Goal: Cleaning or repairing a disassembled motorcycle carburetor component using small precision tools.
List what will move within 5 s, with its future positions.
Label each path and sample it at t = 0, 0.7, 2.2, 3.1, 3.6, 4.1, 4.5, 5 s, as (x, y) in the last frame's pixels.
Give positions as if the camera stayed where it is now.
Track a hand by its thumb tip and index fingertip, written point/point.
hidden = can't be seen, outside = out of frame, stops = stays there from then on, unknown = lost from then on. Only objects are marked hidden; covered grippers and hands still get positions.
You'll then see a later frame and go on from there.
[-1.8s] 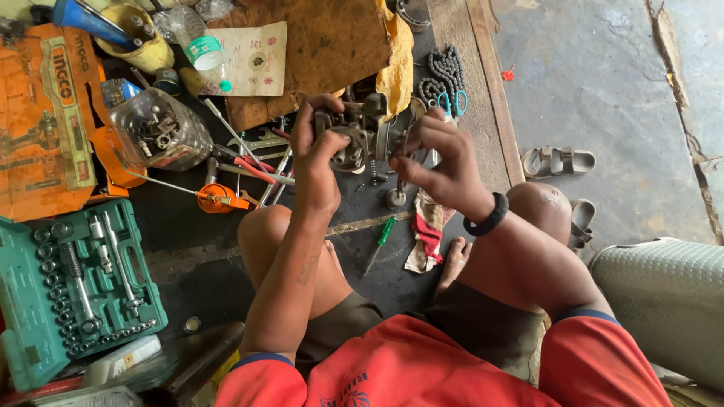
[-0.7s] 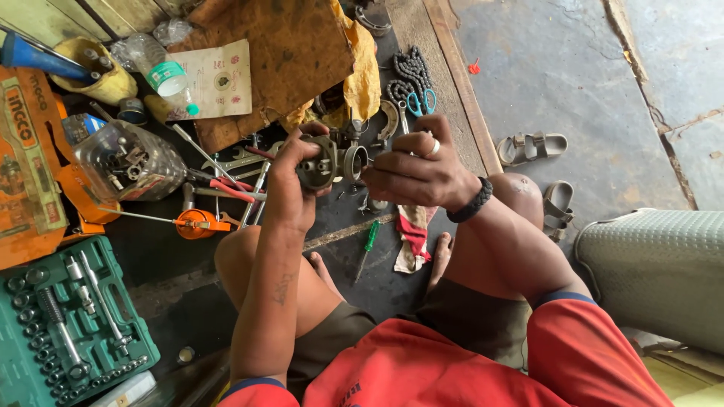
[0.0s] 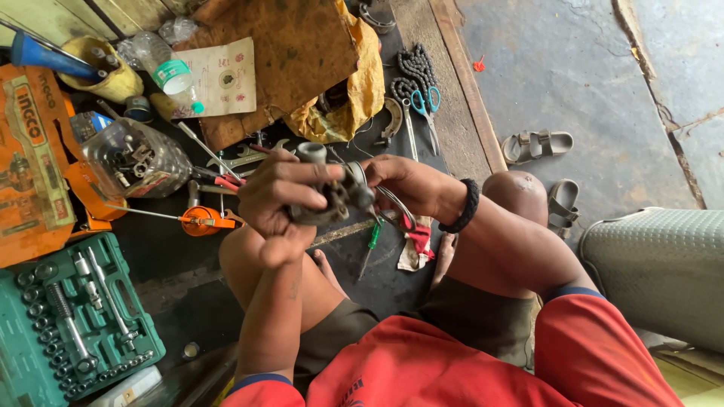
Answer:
metal carburetor body: (333, 190) (315, 172) (321, 177) (335, 163) (321, 164) (325, 180) (314, 166) (328, 166)
left hand: (267, 263)/(316, 199) (211, 183)/(294, 170) (258, 185)/(302, 167) (313, 129)/(326, 137) (274, 129)/(297, 132) (260, 196)/(312, 165) (220, 146)/(285, 140) (282, 122)/(320, 137)
right hand: (367, 184)/(355, 189) (364, 190)/(375, 183) (361, 178)/(352, 180) (378, 178)/(365, 180) (359, 184)/(363, 174) (360, 173)/(360, 183) (355, 185)/(362, 182) (364, 185)/(363, 176)

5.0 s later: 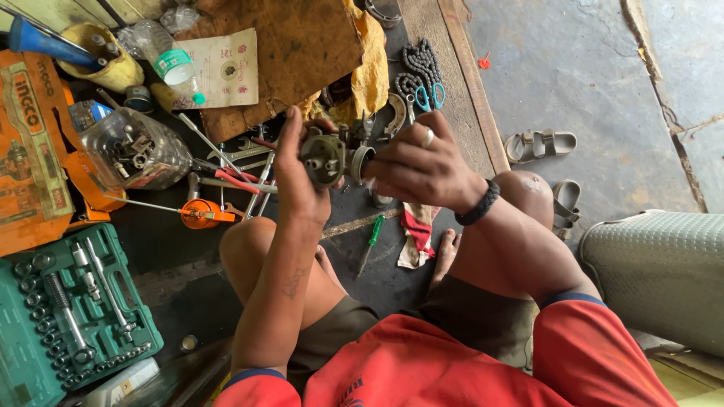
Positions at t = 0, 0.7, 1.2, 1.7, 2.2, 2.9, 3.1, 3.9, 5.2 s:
metal carburetor body: (333, 158) (322, 163) (326, 160) (320, 157) (332, 167) (331, 155) (333, 155) (316, 150) (356, 147)
thin cleaning stick: hidden hidden hidden (371, 136) (369, 147) (367, 161) hidden hidden hidden
left hand: (288, 111)/(325, 128) (241, 162)/(299, 139) (245, 117)/(309, 123) (235, 136)/(291, 128) (267, 190)/(315, 149) (256, 120)/(312, 125) (262, 119)/(310, 128) (247, 126)/(290, 131) (324, 124)/(335, 121)
right hand: (369, 178)/(368, 169) (362, 164)/(355, 168) (361, 180)/(367, 165) (359, 166)/(365, 167) (366, 163)/(358, 165) (368, 182)/(377, 164) (384, 165)/(382, 159) (353, 168)/(365, 152) (384, 141)/(384, 135)

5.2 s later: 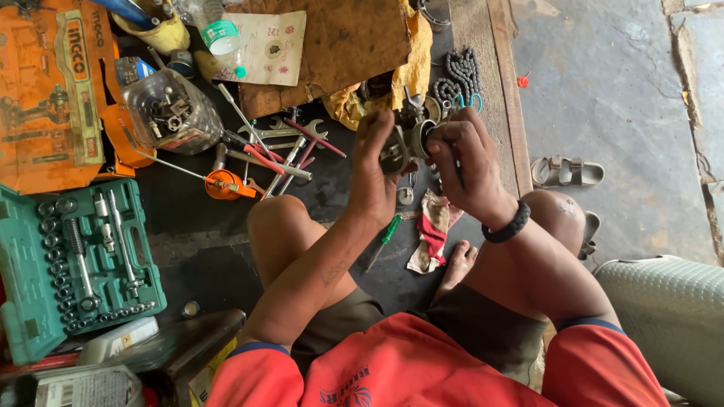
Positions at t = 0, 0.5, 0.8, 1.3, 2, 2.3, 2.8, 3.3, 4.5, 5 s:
metal carburetor body: (407, 142) (393, 146) (394, 145) (384, 135) (387, 153) (394, 160) (385, 149) (371, 137) (386, 150) (387, 150)
thin cleaning stick: hidden (403, 169) (406, 147) hidden hidden hidden hidden hidden hidden hidden
left hand: (383, 115)/(390, 114) (368, 120)/(388, 125) (364, 120)/(384, 120) (345, 115)/(360, 111) (359, 112)/(373, 121) (364, 115)/(379, 125) (346, 111)/(356, 119) (341, 117)/(373, 98) (354, 107)/(368, 108) (357, 106)/(364, 111)
right hand: (436, 141)/(438, 135) (415, 176)/(411, 161) (418, 157)/(430, 130) (403, 167)/(407, 122) (409, 190)/(421, 163) (413, 198)/(410, 121) (403, 170)/(428, 147) (405, 156)/(412, 150) (433, 150)/(442, 147) (431, 153)/(435, 150)

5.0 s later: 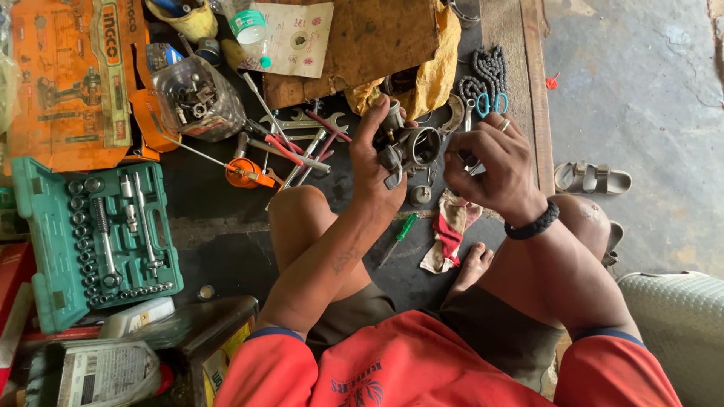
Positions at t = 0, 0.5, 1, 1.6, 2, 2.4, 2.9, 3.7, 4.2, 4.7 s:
thin cleaning stick: hidden hidden hidden hidden (473, 138) (471, 140) (460, 141) (457, 139) (455, 138) (459, 127)
right hand: (452, 152)/(456, 148) (458, 150)/(463, 152) (457, 154)/(461, 157) (451, 156)/(460, 158) (457, 157)/(468, 160) (459, 155)/(466, 152) (450, 161)/(453, 158) (454, 157)/(458, 150) (444, 160)/(449, 155) (447, 151)/(452, 147)

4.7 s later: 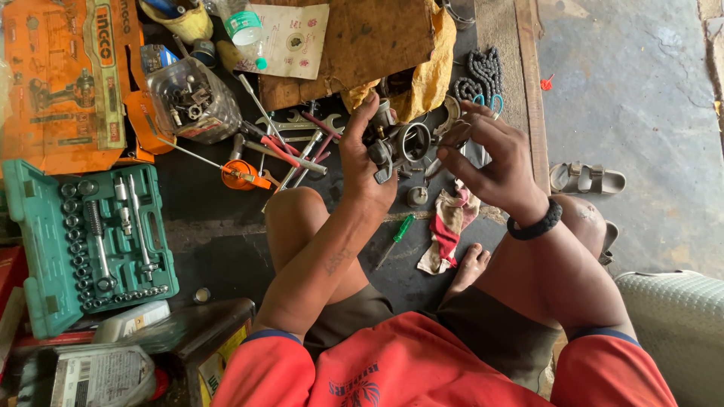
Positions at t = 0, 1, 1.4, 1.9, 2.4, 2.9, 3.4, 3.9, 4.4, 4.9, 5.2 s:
thin cleaning stick: (457, 127) (451, 136) (453, 125) (449, 116) (449, 122) (444, 124) (433, 139) (434, 136) (432, 135) (420, 142) (420, 145)
right hand: (444, 150)/(450, 146) (439, 157)/(449, 152) (431, 175)/(440, 139) (439, 139)/(440, 132) (442, 137)/(441, 132) (449, 137)/(457, 134) (442, 146)/(449, 141) (446, 142)/(455, 141) (446, 142)/(452, 138) (435, 149)/(441, 140) (437, 151)/(445, 143)

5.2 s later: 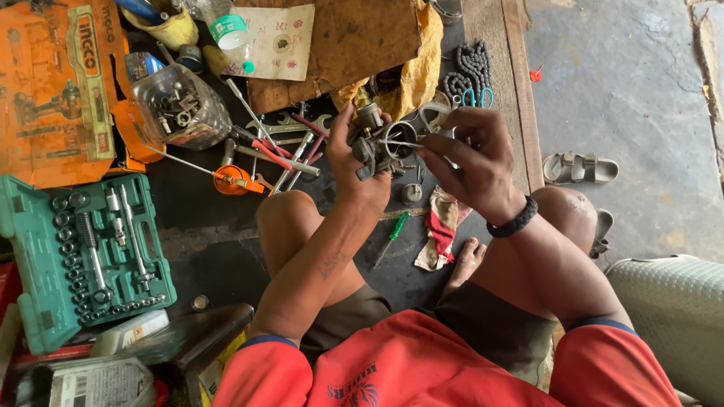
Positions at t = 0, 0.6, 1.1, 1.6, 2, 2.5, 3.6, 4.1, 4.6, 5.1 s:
metal carburetor body: (385, 140) (380, 141) (381, 143) (379, 141) (380, 141) (382, 143) (375, 142) (375, 138) (380, 136) (413, 130)
thin cleaning stick: (405, 144) (404, 143) (408, 142) (402, 141) (405, 141) (404, 147) (605, 74) hidden hidden hidden
left hand: (344, 110)/(363, 109) (341, 111)/(361, 112) (342, 110)/(367, 112) (345, 112)/(367, 113) (344, 114)/(371, 113) (347, 116)/(368, 112) (342, 110)/(369, 116) (345, 107)/(369, 108) (352, 105)/(376, 104) (381, 101)/(403, 106)
right hand: (423, 148)/(429, 140) (417, 152)/(422, 141) (428, 147)/(433, 140) (416, 148)/(419, 140) (422, 146)/(424, 139) (422, 150)/(425, 142) (476, 137)/(548, 35) (527, 147)/(588, 58) (564, 152)/(608, 73) (438, 155)/(447, 137)

